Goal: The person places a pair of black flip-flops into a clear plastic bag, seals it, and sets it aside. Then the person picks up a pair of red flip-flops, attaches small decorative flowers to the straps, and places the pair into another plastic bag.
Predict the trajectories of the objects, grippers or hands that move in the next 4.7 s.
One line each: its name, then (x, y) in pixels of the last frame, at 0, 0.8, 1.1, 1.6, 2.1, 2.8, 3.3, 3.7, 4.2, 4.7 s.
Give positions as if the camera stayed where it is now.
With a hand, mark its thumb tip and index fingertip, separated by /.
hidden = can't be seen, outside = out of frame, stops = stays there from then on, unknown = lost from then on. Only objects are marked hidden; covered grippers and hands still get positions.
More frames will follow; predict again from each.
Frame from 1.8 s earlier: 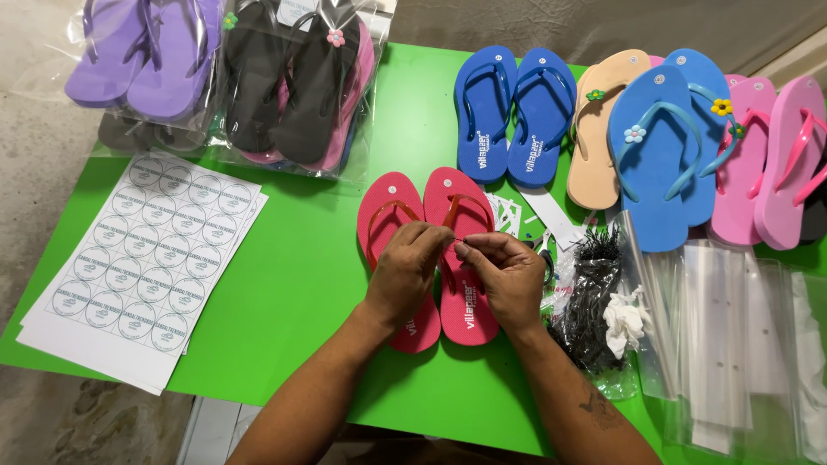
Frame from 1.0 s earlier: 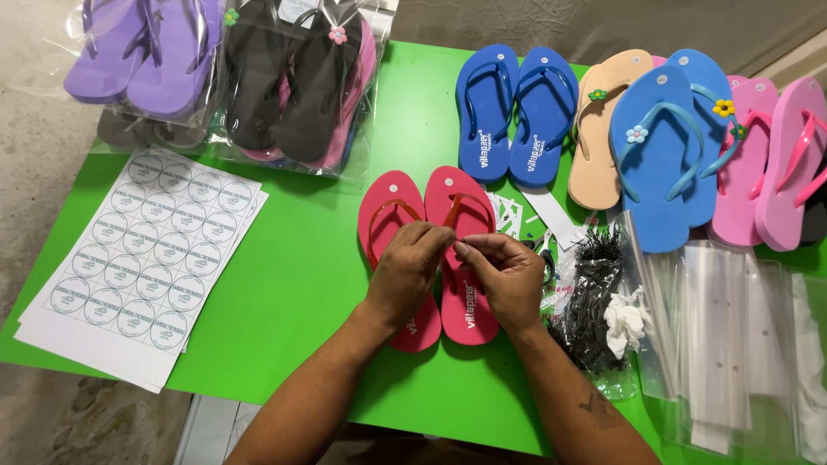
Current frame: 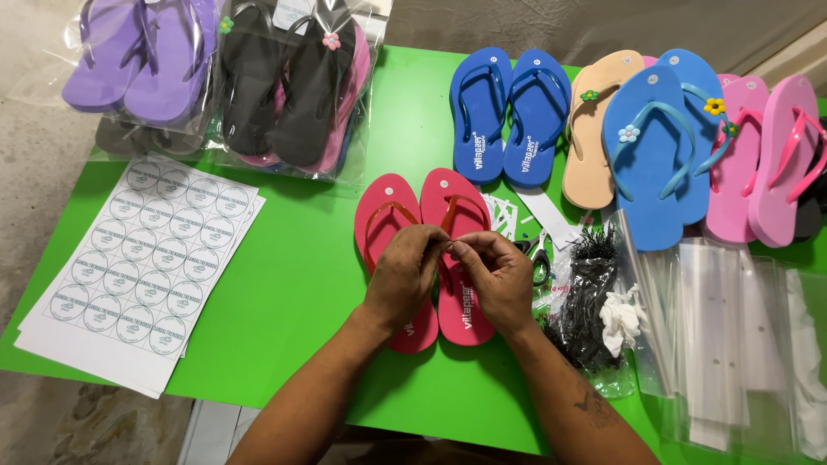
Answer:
left hand: (444, 242)/(447, 239) (447, 244)/(451, 249) (442, 245)/(448, 252) (442, 243)/(449, 247) (444, 244)/(446, 245) (439, 244)/(444, 251) (443, 244)/(445, 251) (443, 246)/(446, 249) (416, 226)/(416, 225) (434, 234)/(417, 243)
right hand: (456, 243)/(456, 239) (458, 246)/(454, 245) (455, 247)/(451, 247) (455, 245)/(449, 245) (453, 245)/(450, 243) (453, 246)/(448, 249) (452, 246)/(447, 250) (454, 246)/(447, 248) (483, 238)/(470, 236) (515, 238)/(503, 237)

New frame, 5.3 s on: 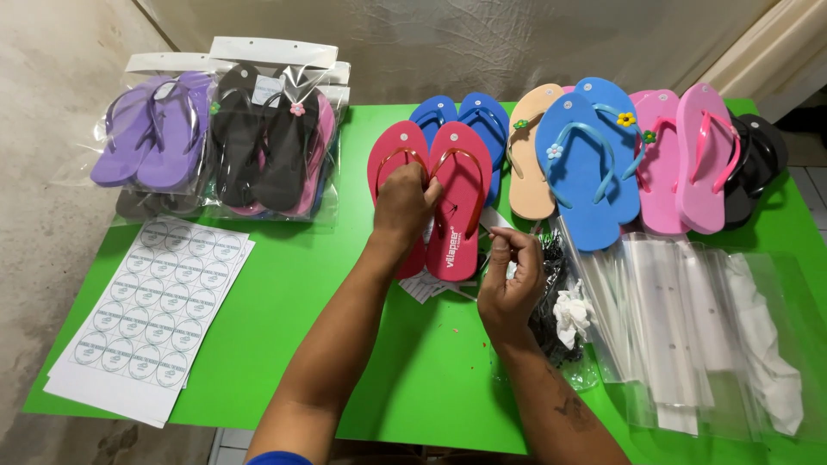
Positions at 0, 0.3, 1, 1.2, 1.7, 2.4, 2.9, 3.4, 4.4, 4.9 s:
clear plastic bag with white header: hidden hidden (693, 332) (705, 329) (581, 318) (549, 306) (556, 300) (629, 308) (424, 285) (422, 284)
left hand: (436, 181)/(422, 188) (450, 200)/(413, 181) (469, 275)/(462, 267) (471, 275)/(462, 266) (478, 276)/(504, 286) (521, 301)/(513, 300) (543, 287)/(547, 292) (656, 243)/(651, 242) (323, 268)/(336, 275) (318, 258)/(325, 275)
right hand: (505, 236)/(494, 230) (483, 241)/(473, 236) (706, 340)/(765, 343) (703, 369)/(744, 377) (532, 386)/(557, 346) (650, 336)/(651, 315) (615, 311)/(613, 292) (578, 312)/(593, 274) (516, 241)/(511, 246) (521, 250)/(519, 264)

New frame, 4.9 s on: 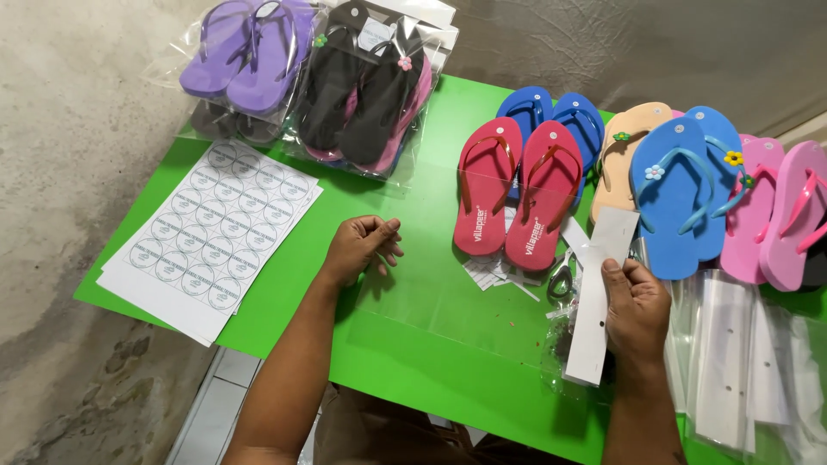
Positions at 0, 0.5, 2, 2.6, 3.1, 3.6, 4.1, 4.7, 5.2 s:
clear plastic bag with white header: (494, 271) (497, 272) (389, 280) (392, 277) (390, 278) (390, 278) (392, 278) (382, 280) (385, 272)
left hand: (398, 221)/(397, 239) (400, 223)/(395, 241) (481, 323)/(459, 300) (480, 320)/(456, 299) (462, 313)/(446, 289) (445, 306)/(435, 286) (457, 309)/(440, 288) (472, 320)/(476, 303) (492, 330)/(478, 284)
right hand: (610, 262)/(603, 275) (614, 266)/(607, 274) (489, 284)/(480, 273) (487, 293)/(480, 271) (480, 300)/(483, 268) (481, 300)/(484, 268) (476, 301)/(485, 269) (555, 227)/(548, 219) (534, 136)/(558, 122)

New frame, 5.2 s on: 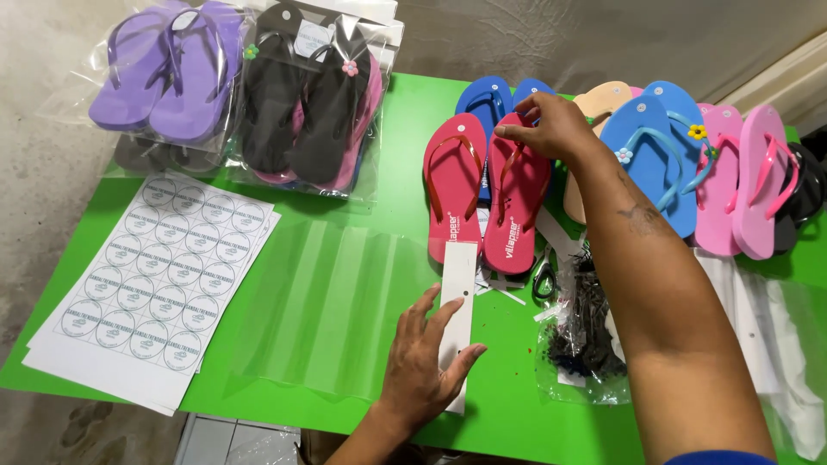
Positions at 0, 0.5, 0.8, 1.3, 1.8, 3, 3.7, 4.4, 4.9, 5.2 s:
pair of red flip-flops: (486, 190) (490, 192) (515, 161) (591, 113) (497, 297) (527, 238) (525, 246) (534, 253) (537, 265) (539, 274)
clear plastic bag with white header: (355, 313) (368, 298) stops
left hand: (480, 349)/(459, 302) (461, 199)/(426, 195) (469, 168)/(454, 167) (502, 143)/(497, 110) (452, 308)/(459, 263) (455, 232)/(462, 242) (455, 235)/(451, 244) (481, 249)/(469, 257) (483, 256)/(461, 259) (485, 259)/(462, 262)
right hand: (497, 132)/(519, 113) (504, 124)/(514, 119) (548, 85)/(550, 81) outside/(696, 14) (559, 228)/(555, 223) (634, 231)/(642, 229) (632, 236)/(637, 238) (662, 230)/(621, 245) (641, 239)/(624, 258) (635, 246)/(613, 271)

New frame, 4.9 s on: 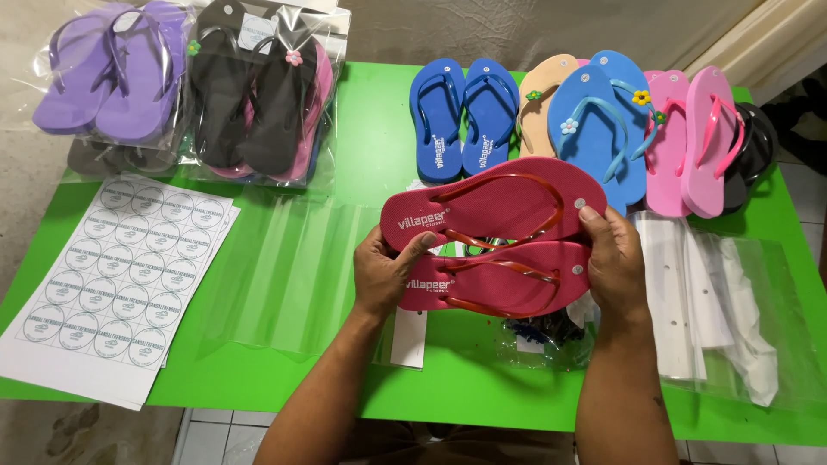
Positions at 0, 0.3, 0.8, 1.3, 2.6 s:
pair of red flip-flops: (492, 239) (495, 247) (497, 244) (507, 237) (583, 213)
left hand: (433, 232)/(415, 238) (436, 235)/(417, 240) (437, 233)/(421, 238) (446, 240)/(432, 247) (426, 280)/(409, 253)
right hand: (585, 204)/(572, 224) (577, 211)/(560, 237) (560, 226)/(565, 211) (568, 219)/(570, 208) (654, 202)/(657, 192)

